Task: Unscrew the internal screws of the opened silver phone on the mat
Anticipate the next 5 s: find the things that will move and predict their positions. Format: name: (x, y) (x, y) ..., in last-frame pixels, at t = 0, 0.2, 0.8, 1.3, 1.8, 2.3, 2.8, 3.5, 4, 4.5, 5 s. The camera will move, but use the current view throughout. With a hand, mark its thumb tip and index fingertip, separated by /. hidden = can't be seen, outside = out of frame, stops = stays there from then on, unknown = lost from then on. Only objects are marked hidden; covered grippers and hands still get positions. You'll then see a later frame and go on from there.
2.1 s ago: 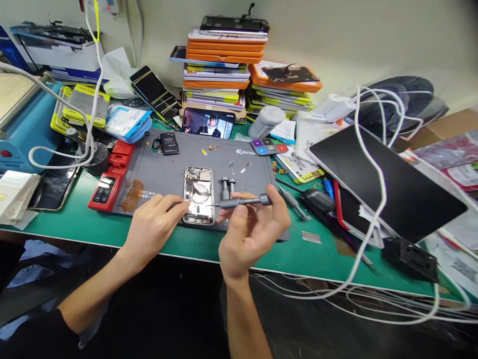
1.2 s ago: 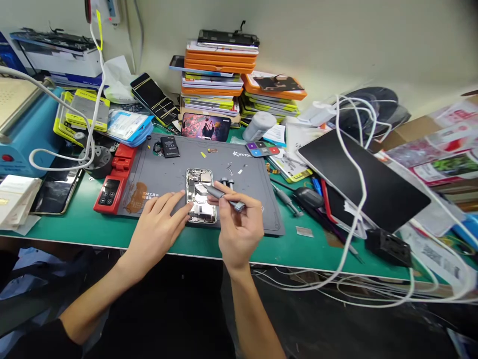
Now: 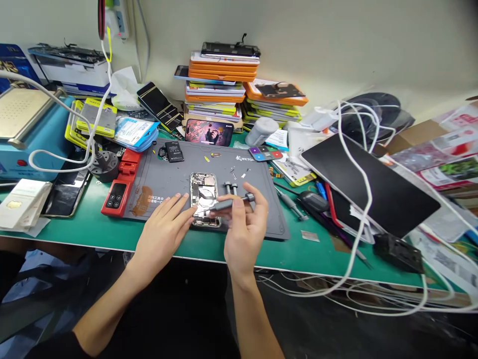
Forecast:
gray precision screwdriver: (230, 202) (225, 206) (223, 206) (225, 207) (222, 207) (222, 208) (222, 208) (224, 207) (219, 195) (216, 193) (215, 195)
right hand: (236, 199)/(241, 185) (223, 205)/(236, 187) (220, 205)/(234, 187) (224, 207)/(239, 188) (221, 207)/(235, 187) (220, 209)/(235, 187) (220, 208)/(234, 187) (225, 209)/(238, 187) (211, 202)/(227, 178) (211, 202)/(223, 177) (214, 200)/(225, 178)

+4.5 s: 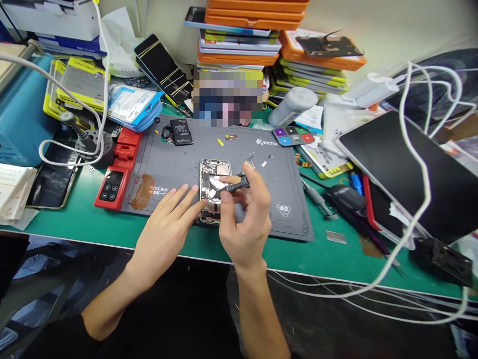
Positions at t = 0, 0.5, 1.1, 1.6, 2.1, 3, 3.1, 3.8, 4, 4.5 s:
gray precision screwdriver: (232, 187) (231, 191) (226, 194) (228, 189) (226, 188) (226, 189) (226, 190) (244, 194) (225, 193) (189, 184)
left hand: (187, 216)/(206, 200) (194, 217)/(206, 201) (197, 218)/(204, 201) (195, 217)/(205, 199) (196, 216)/(205, 200) (191, 216)/(204, 199) stops
right hand: (223, 198)/(246, 168) (228, 195)/(250, 171) (229, 202)/(244, 177) (227, 194)/(243, 167) (230, 192)/(239, 162) (232, 193)/(235, 164) (234, 193)/(239, 163) (230, 200)/(261, 183) (222, 199)/(225, 194) (196, 189)/(180, 185)

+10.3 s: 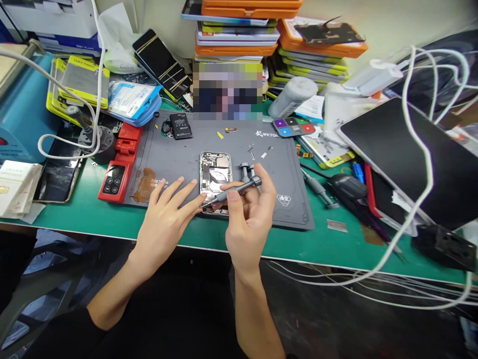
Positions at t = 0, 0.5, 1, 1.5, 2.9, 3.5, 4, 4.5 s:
gray precision screwdriver: (232, 191) (233, 191) (235, 177) (226, 175) (213, 179) (327, 191) (311, 202) (270, 189)
right hand: (231, 192)/(253, 165) (234, 193)/(255, 165) (221, 186)/(249, 156) (216, 186)/(239, 153) (223, 179)/(220, 152) (319, 190)/(386, 165) (323, 190)/(335, 167) (266, 186)/(271, 175)

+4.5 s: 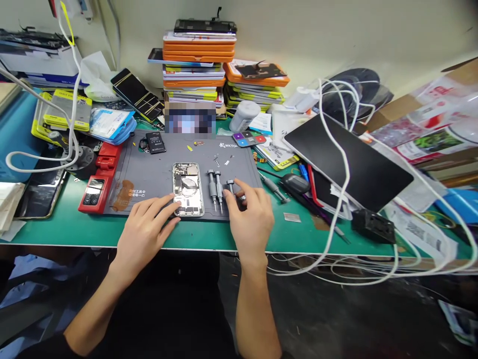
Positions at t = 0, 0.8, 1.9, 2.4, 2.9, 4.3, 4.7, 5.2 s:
gray precision screwdriver: (232, 192) hidden (212, 201) stops
gray precision screwdriver: (219, 189) (218, 191) (249, 193) (236, 190) (247, 192) (203, 197) (203, 196) (193, 201)
right hand: (229, 191)/(234, 181) (217, 178)/(216, 184) (259, 187)/(269, 172) (235, 187)/(249, 170) (245, 189)/(265, 175) (194, 203)/(206, 183) (196, 203)/(207, 182) (201, 207)/(195, 184)

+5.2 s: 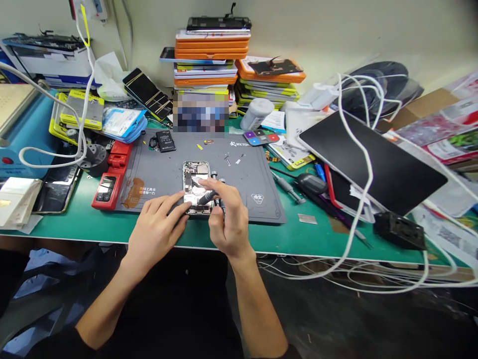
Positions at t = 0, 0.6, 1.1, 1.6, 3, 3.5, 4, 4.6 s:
gray precision screwdriver: (206, 197) (212, 198) (233, 194) (227, 196) (223, 196) (214, 203) (220, 198) (246, 189)
left hand: (185, 216)/(191, 202) (199, 205)/(196, 201) (195, 205)/(195, 204) (193, 205)/(194, 206) (192, 203)/(191, 210) (193, 205)/(192, 208) (200, 206)/(200, 206) (209, 204)/(207, 205)
right hand: (213, 204)/(209, 180) (206, 205)/(222, 180) (218, 202)/(248, 176) (214, 205)/(241, 179) (214, 205)/(231, 182) (216, 212)/(220, 189) (210, 205)/(230, 182) (235, 195)/(263, 169)

